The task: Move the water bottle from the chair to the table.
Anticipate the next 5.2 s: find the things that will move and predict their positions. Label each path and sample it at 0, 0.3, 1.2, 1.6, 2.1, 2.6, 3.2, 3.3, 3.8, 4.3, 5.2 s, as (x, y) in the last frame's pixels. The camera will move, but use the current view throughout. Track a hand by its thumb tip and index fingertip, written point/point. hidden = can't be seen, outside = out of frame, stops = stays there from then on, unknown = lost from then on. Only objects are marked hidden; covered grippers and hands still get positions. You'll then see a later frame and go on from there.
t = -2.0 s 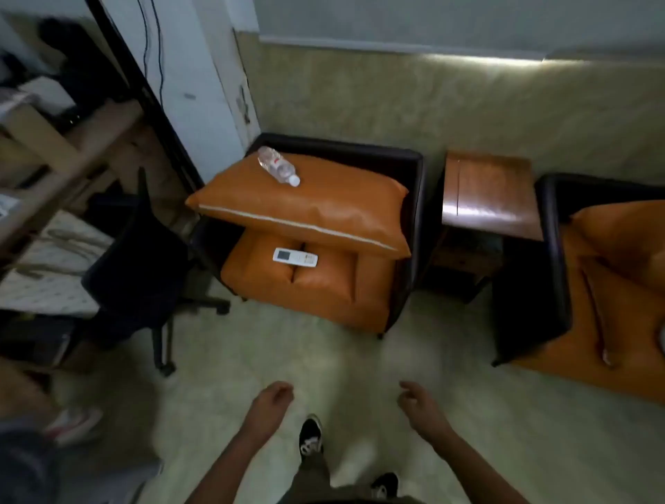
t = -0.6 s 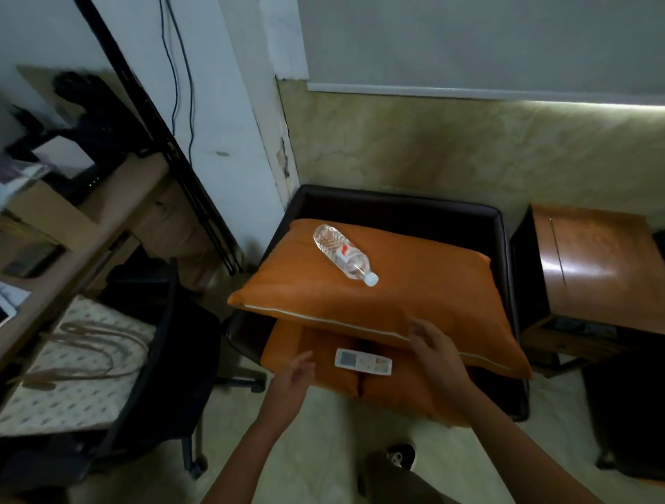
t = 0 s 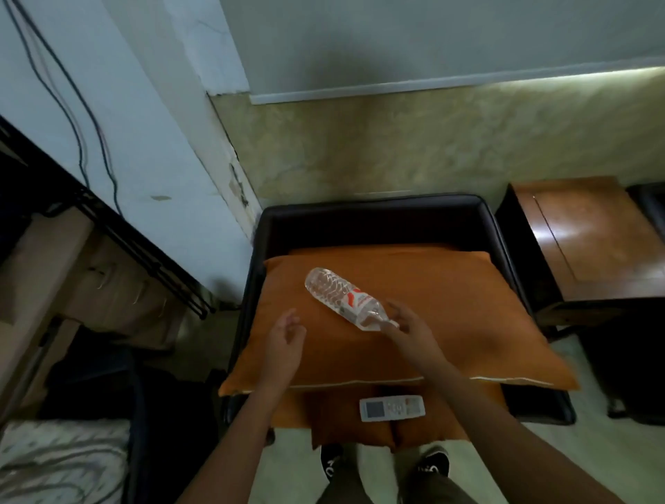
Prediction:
clear plastic water bottle: (348, 300) (347, 301) (368, 292) (491, 295) outside (647, 230) (573, 186) (565, 185) (552, 188) (542, 176) (528, 175)
left hand: (302, 324)/(297, 308) (309, 331)/(297, 306) (327, 315)/(320, 292) (421, 314)/(420, 287) (538, 321)/(534, 299) (592, 243)/(575, 224) (600, 189)/(578, 170) (590, 189)/(572, 170) (582, 183)/(557, 165) (573, 170)/(549, 154) (552, 184)/(537, 170)
right hand: (378, 319)/(383, 299) (368, 316)/(376, 298) (402, 294)/(399, 283) (540, 288)/(549, 288) outside outside (606, 166)/(611, 157) (598, 166)/(601, 157) (582, 186)/(578, 165) (568, 176)/(565, 158) (553, 186)/(556, 164)

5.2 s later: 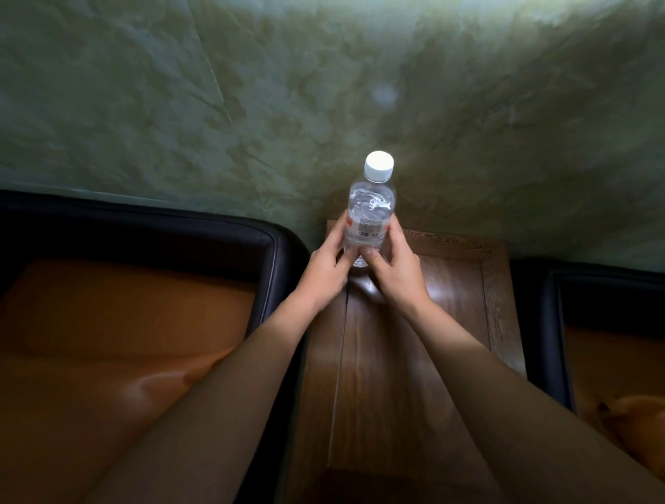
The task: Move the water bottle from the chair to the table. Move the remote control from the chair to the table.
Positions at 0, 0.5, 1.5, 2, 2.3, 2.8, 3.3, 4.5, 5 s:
clear plastic water bottle: (369, 211) (360, 226) stops
white remote control: outside outside outside outside outside outside outside outside (452, 401)
left hand: (362, 246)/(351, 212) (348, 279)/(329, 242) outside outside outside outside outside outside (438, 455)/(452, 396)
right hand: (365, 251)/(383, 207) (364, 272)/(389, 233) outside outside outside outside outside outside (485, 466)/(485, 387)

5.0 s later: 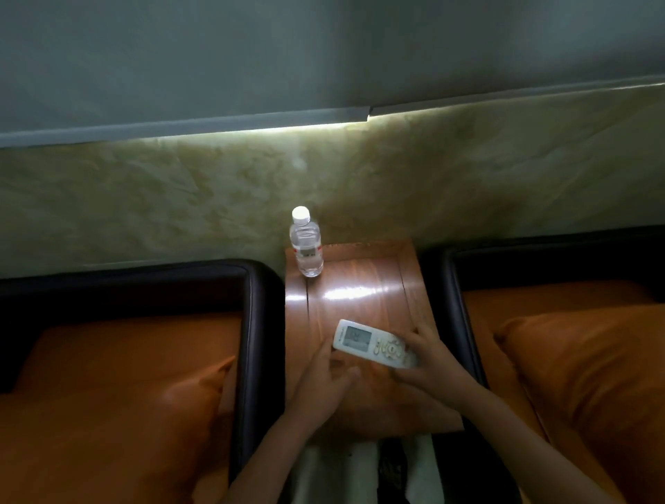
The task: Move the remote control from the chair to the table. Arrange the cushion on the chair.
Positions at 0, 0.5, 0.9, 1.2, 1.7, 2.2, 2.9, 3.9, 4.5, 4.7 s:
white remote control: (374, 345) (365, 262) (364, 252) (366, 249) (365, 247) (359, 251) stops
large orange cushion with white zipper: (104, 442) (104, 442) (104, 442) (104, 442) (104, 442) (104, 442) (104, 442) (104, 442) (104, 442) (84, 473)
left hand: (360, 370)/(355, 331) (358, 276)/(338, 256) (355, 269)/(334, 250) (357, 272)/(336, 253) (356, 276)/(332, 256) (361, 317)/(337, 295) outside outside outside outside
right hand: (392, 374)/(389, 330) (380, 280)/(375, 254) (376, 266)/(371, 242) (387, 268)/(392, 240) (387, 272)/(392, 247) (392, 305)/(397, 277) outside outside outside outside

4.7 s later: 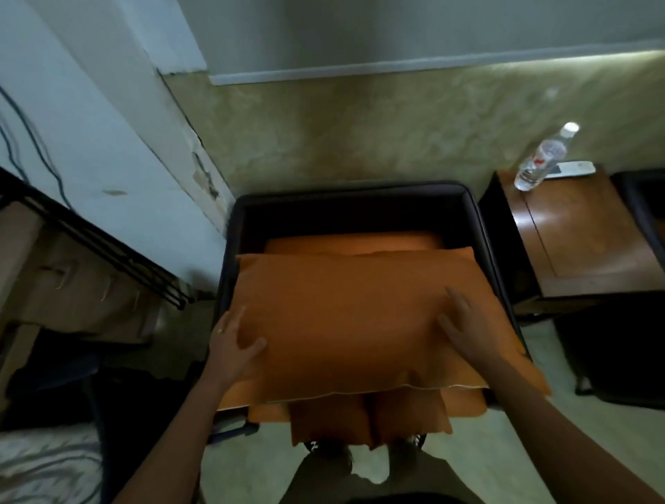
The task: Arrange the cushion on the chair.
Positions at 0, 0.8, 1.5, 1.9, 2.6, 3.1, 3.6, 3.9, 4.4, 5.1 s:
large orange cushion with white zipper: (359, 324) (360, 324) (362, 302) (349, 280) (351, 248) (351, 240) (351, 240) (353, 233) stops
left hand: (266, 339)/(243, 306) (265, 405)/(222, 349) (251, 325)/(224, 285) (254, 249)/(228, 222) (247, 219)/(231, 210) (269, 207)/(240, 195) (272, 202)/(257, 185) (271, 197)/(254, 176) (309, 205)/(297, 187) (345, 207)/(336, 194)
right hand: (440, 318)/(450, 289) (508, 378)/(523, 346) (497, 318)/(515, 290) (477, 247)/(488, 231) (453, 206)/(465, 195) (440, 206)/(451, 187) (444, 189)/(453, 174) (455, 184)/(465, 166) (402, 193)/(411, 176) (365, 202)/(369, 191)

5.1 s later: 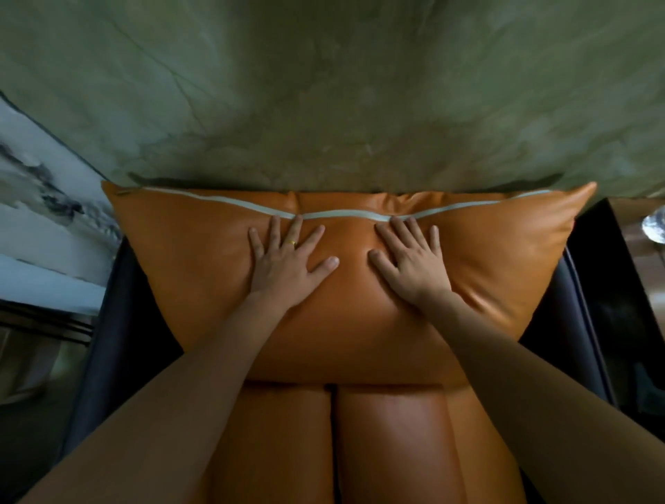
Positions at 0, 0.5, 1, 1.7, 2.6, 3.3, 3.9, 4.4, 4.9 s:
large orange cushion with white zipper: (348, 286) (350, 294) (342, 295) (346, 300) (349, 301) (338, 305) (315, 340) stops
small orange cushion: (279, 445) (279, 445) (279, 445) (279, 445) (279, 445) (279, 445) outside outside outside
left hand: (335, 257)/(319, 223) (326, 252)/(313, 226) (211, 233)/(193, 214) (299, 274)/(291, 241) (295, 382)/(293, 317) (287, 382)/(282, 319) outside outside outside
right hand: (374, 249)/(381, 222) (357, 257)/(359, 229) (474, 236)/(495, 212) (381, 280)/(382, 250) (398, 366)/(420, 305) (370, 357)/(397, 305) outside/(298, 461) outside/(313, 497) outside

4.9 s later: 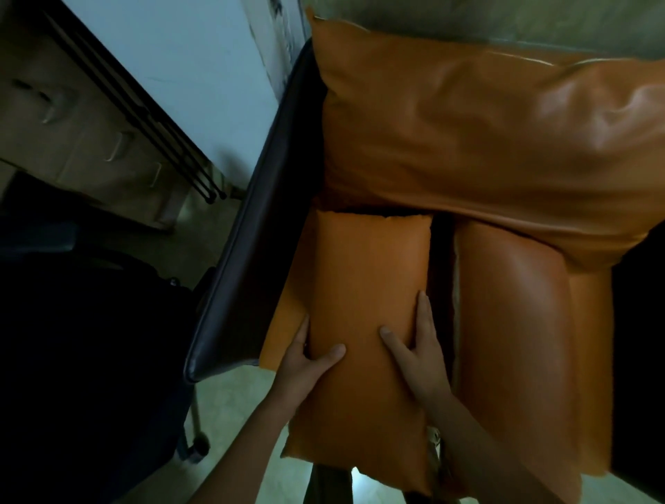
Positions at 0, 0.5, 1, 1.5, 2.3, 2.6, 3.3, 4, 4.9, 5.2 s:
small orange cushion: (364, 343) (308, 303) (306, 298) (308, 267) (301, 272) (313, 270) (294, 274) stops
small orange cushion: (514, 358) (514, 358) (514, 358) (514, 358) (514, 358) (514, 358) (514, 358) (500, 360) (490, 351) (485, 345)
left hand: (348, 346)/(313, 307) (310, 346)/(274, 284) (302, 345)/(263, 290) (314, 310)/(276, 259) (300, 359)/(252, 316) (299, 341)/(258, 309) (381, 310)/(359, 277) (523, 299)/(532, 270) (560, 285)/(550, 248) (569, 282)/(555, 248)
right hand: (383, 329)/(427, 289) (340, 297)/(365, 274) (323, 308)/(362, 273) (328, 277)/(360, 248) (300, 246)/(310, 204) (294, 233)/(293, 193) (425, 268)/(411, 229) (574, 400)/(590, 389) (600, 480)/(616, 493) (585, 475)/(598, 486)

